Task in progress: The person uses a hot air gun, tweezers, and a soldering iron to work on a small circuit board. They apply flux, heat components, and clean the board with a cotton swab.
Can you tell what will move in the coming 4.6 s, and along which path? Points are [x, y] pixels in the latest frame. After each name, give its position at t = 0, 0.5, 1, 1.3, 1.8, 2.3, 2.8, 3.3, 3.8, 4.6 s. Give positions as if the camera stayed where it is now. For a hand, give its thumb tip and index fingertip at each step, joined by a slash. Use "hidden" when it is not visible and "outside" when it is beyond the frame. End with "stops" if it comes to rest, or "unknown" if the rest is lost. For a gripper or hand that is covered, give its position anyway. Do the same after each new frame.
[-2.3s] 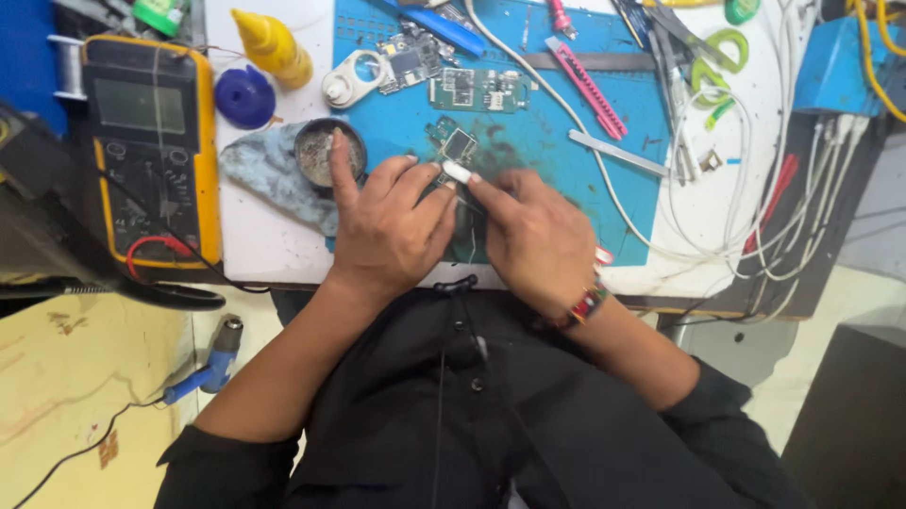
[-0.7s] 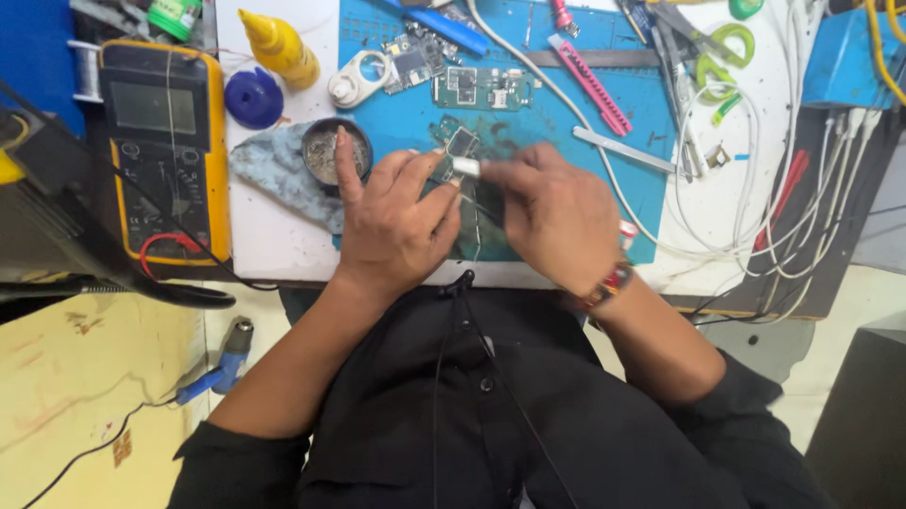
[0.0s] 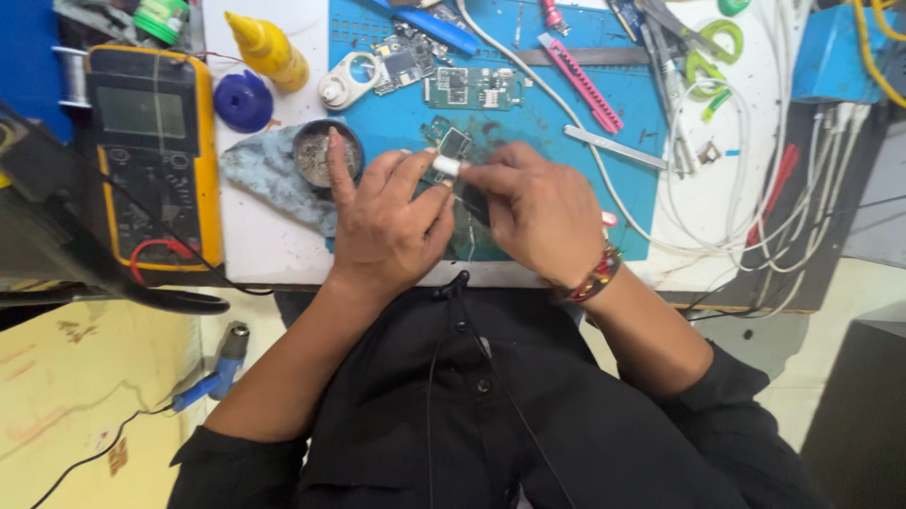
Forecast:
red and white toothbrush: [525, 192] [553, 189] [697, 130] [690, 127] stops
metal tweezers: [614, 147] [614, 147] [614, 147] [614, 147] [695, 148] [571, 234] [588, 195] [583, 190] [582, 193] [576, 193]
left hand: [449, 201]/[444, 189] [450, 204]/[444, 192] [451, 200]/[448, 184] [452, 199]/[448, 182] [452, 201]/[444, 188] [487, 251]/[482, 236] [484, 251]/[473, 245] stops
right hand: [496, 185]/[471, 170] [499, 190]/[483, 179] [686, 117]/[681, 106] [649, 136]/[654, 124] [649, 156]/[672, 140] [530, 234]/[541, 210] [545, 192]/[559, 173] [545, 183]/[558, 168] stops

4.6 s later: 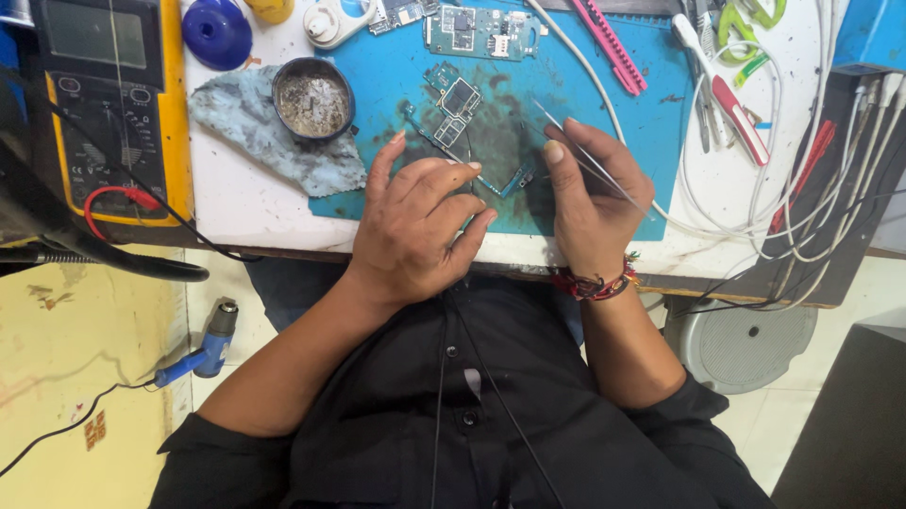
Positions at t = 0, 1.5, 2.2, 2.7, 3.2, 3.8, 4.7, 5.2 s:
metal tweezers: [593, 161] [600, 162] [581, 179] [580, 177] [579, 181] [566, 184] [545, 183] [536, 184]
L-shaped green circuit board: [450, 127] [450, 127] [450, 127] [450, 127] [448, 137] [450, 163] stops
left hand: [487, 216]/[476, 208] [499, 235]/[460, 239] [442, 181]/[423, 161] [451, 181]/[426, 137] [460, 192]/[442, 134] [422, 203]/[442, 179] [435, 194]/[435, 171] [445, 202]/[445, 165]
right hand: [553, 153]/[567, 131] [564, 163]/[585, 131] [548, 162]/[563, 143] [544, 165]/[557, 145] [546, 165]/[556, 146] [531, 184]/[536, 163] [507, 185]/[509, 166] [505, 187]/[507, 167]

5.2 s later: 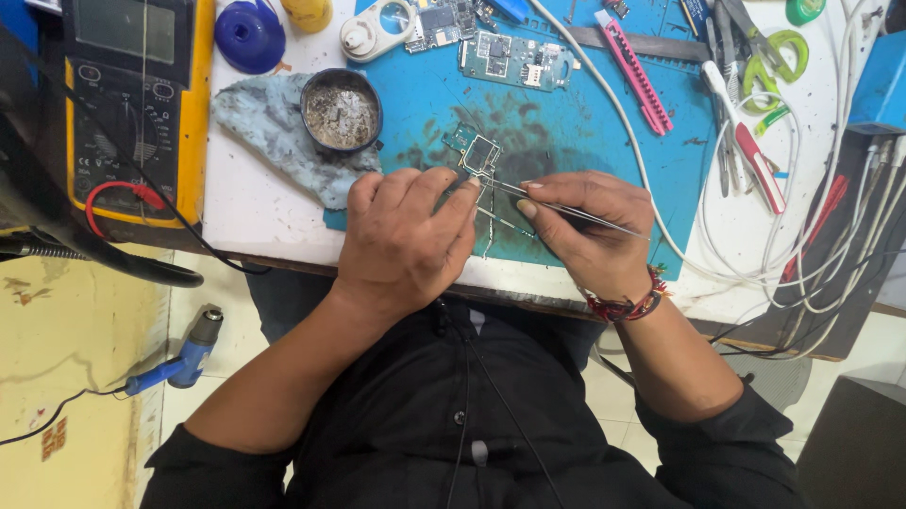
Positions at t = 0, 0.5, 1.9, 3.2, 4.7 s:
metal tweezers: [559, 206] [561, 208] [567, 211] [567, 212] [580, 214]
left hand: [469, 218]/[472, 183] [470, 219]/[475, 181] [475, 219]/[469, 206] [476, 220]/[467, 208] [478, 223]/[470, 188]

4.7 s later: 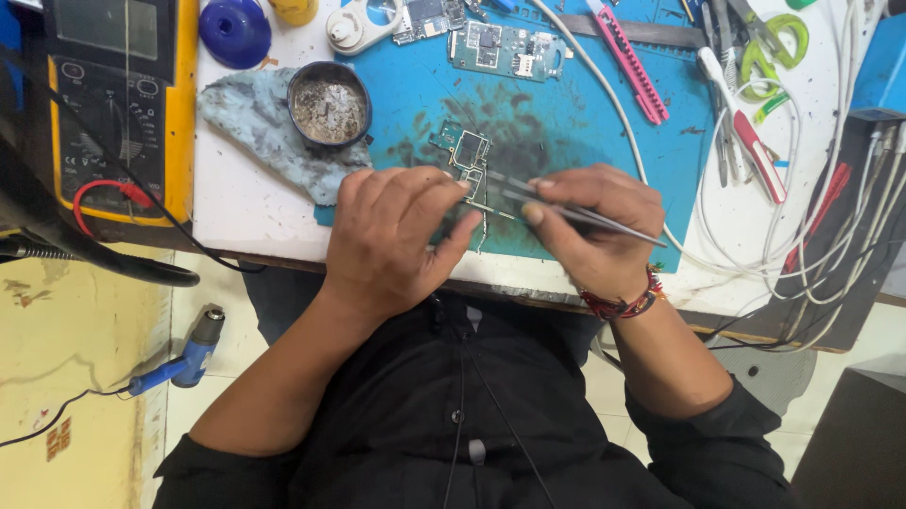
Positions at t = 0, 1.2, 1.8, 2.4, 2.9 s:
metal tweezers: [575, 211] [621, 189] [640, 203] [553, 250] [651, 282]
black and yellow hot air gun: [14, 170] outside outside [533, 246] [379, 262]
left hand: [473, 220]/[464, 185] outside [118, 170]/[68, 163] [494, 426]/[466, 416] [353, 253]/[339, 179]
right hand: [528, 209]/[541, 192] [611, 178]/[595, 151] [570, 223]/[581, 216] [491, 236]/[515, 230] [613, 292]/[632, 228]

